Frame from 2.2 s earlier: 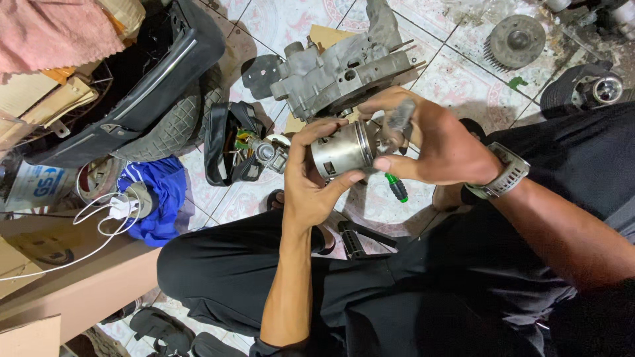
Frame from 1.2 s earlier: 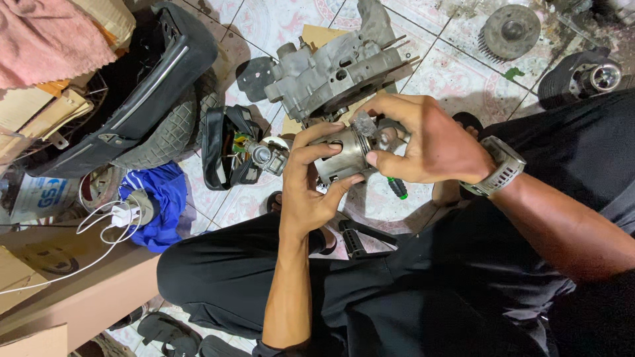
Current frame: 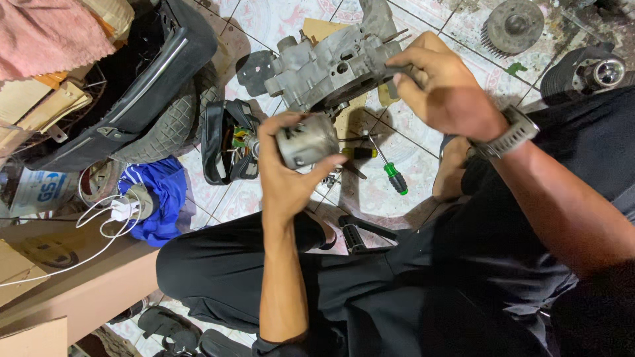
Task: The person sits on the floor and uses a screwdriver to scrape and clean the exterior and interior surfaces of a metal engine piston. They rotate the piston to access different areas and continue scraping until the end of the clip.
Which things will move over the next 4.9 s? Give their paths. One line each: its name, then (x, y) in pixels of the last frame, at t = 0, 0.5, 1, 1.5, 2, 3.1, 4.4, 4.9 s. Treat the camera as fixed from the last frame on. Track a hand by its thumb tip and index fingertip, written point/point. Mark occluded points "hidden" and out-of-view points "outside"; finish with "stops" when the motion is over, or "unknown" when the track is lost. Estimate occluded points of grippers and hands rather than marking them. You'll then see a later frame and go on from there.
metal engine piston: (307, 141) (287, 136) (284, 135) (305, 132) (322, 134) (325, 136) (340, 145) (342, 146)
small wire brush: (389, 62) (367, 114) (365, 104) (382, 105) stops
thin metal piston ring: (328, 134) (309, 131) (306, 133) (326, 134) (344, 144) (347, 145) hidden hidden
thin metal piston ring: (323, 136) (304, 132) (302, 133) (322, 134) (339, 142) (343, 143) hidden hidden
small thin metal blade: hidden hidden hidden hidden (363, 112) (355, 144) hidden hidden
left hand: (341, 161)/(296, 118) (313, 153)/(246, 102) (303, 150)/(258, 112) (320, 150)/(287, 115) (326, 160)/(304, 106) (332, 158)/(308, 108) (350, 170)/(342, 122) (353, 170)/(346, 125)
right hand: (392, 79)/(385, 65) (389, 124)/(389, 124) (390, 128)/(393, 127) (404, 115)/(404, 105) (372, 116)/(370, 114) (355, 156)/(355, 140) (379, 175)/(372, 166) (378, 176)/(375, 164)

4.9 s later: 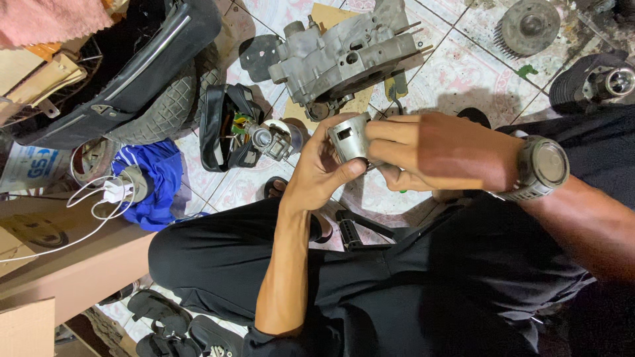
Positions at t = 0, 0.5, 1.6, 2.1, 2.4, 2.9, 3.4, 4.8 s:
metal engine piston: (351, 140) (344, 129) (351, 130) (347, 125) (349, 126) (351, 127) (344, 129) (326, 129)
thin metal piston ring: hidden (361, 148) (362, 146) (360, 134) (363, 133) (366, 130) (363, 126) (392, 100)
thin metal piston ring: hidden (357, 144) (359, 142) (355, 131) (359, 131) (360, 129) (356, 127) (332, 129)
small thin metal blade: hidden hidden (398, 136) (387, 117) (391, 112) hidden hidden hidden
left hand: (361, 166)/(356, 118) (344, 149)/(344, 111) (339, 132)/(351, 110) (327, 127)/(351, 112) (335, 132)/(347, 109) (334, 129)/(350, 112) (334, 132)/(325, 96) (295, 132)/(317, 100)
right hand: (386, 173)/(385, 161) (380, 155)/(370, 143) (382, 140)/(379, 136) (374, 122)/(379, 110) (380, 106)/(382, 116) (382, 99)/(387, 106) (359, 154)/(356, 97) (396, 150)/(389, 73)

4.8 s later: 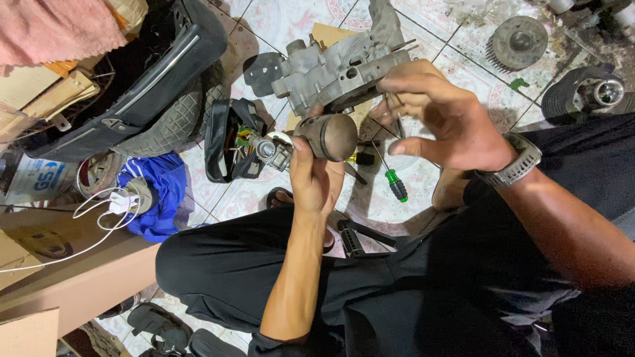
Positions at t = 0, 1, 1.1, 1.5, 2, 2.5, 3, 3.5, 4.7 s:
metal engine piston: (326, 138) (248, 136) (240, 138) (223, 142) (236, 140) (247, 134) (267, 135) (282, 138) (341, 142)
thin metal piston ring: (387, 109) (405, 91) (409, 87) (447, 47) (375, 99) (377, 79) (354, 77) stops
thin metal piston ring: (332, 138) (248, 138) (240, 140) (223, 144) (237, 141) (249, 135) (269, 134) (285, 137) (354, 129)
left hand: (297, 140)/(318, 111) (215, 146)/(238, 119) (206, 149)/(230, 122) (190, 157)/(211, 131) (209, 155)/(218, 130) (219, 147)/(231, 128) (241, 144)/(252, 126) (256, 145)/(266, 126) (360, 162)/(311, 112)
right hand: (393, 155)/(384, 84) (407, 115)/(396, 64) (405, 111)/(405, 55) (425, 68)/(444, 21) (368, 121)/(369, 73) (366, 96)/(379, 61) (346, 98)/(355, 59) (356, 97)/(363, 50) (367, 162)/(354, 102)

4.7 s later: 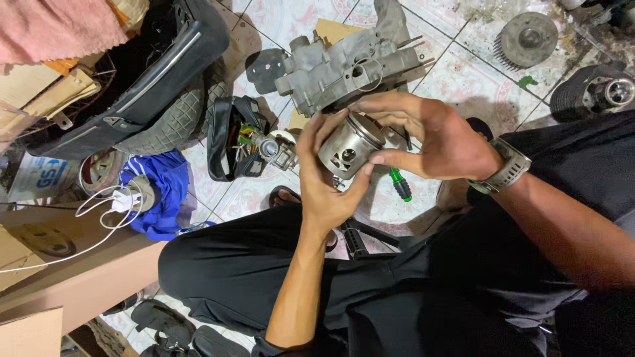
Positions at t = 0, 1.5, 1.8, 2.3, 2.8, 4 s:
metal engine piston: (350, 145) (351, 150) (350, 151) (348, 151) (351, 153) (354, 162)
thin metal piston ring: (363, 132) (354, 131) (353, 132) (352, 132) (358, 136) (365, 147)
small thin metal blade: hidden (390, 138) (387, 135) (372, 132) hidden hidden
left hand: (370, 166)/(320, 114) (381, 157)/(331, 132) (378, 157)/(327, 132) (372, 161)/(327, 131) (372, 165)/(342, 126) (367, 184)/(348, 137)
right hand: (377, 165)/(364, 103) (370, 142)/(389, 130) (369, 153)/(377, 114) (381, 135)/(378, 115) (399, 142)/(377, 132) (393, 145)/(375, 140)

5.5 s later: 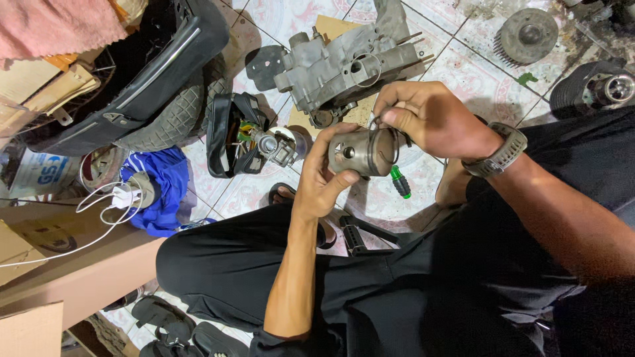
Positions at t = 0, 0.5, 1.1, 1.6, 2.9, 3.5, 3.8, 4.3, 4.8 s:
metal engine piston: (360, 153) (364, 155) (347, 141) (317, 127) (317, 129) (317, 126) (312, 129) (321, 132) (327, 140)
thin metal piston ring: (384, 143) (387, 133) (421, 55) (386, 58) (366, 64) stops
left hand: (357, 175)/(349, 125) (348, 167)/(354, 120) (326, 141)/(348, 121) (293, 131)/(312, 117) (294, 133)/(313, 120) (310, 137)/(301, 112) (310, 141)/(292, 129) (330, 140)/(307, 121) (344, 149)/(312, 126)
right hand: (386, 109)/(373, 115) (384, 107)/(375, 115) (420, 38)/(415, 38) (399, 46)/(399, 46) (381, 51)/(382, 53) (385, 43)/(386, 47) (481, 24)/(477, 40) (404, 114)/(413, 112) (416, 124)/(422, 121)

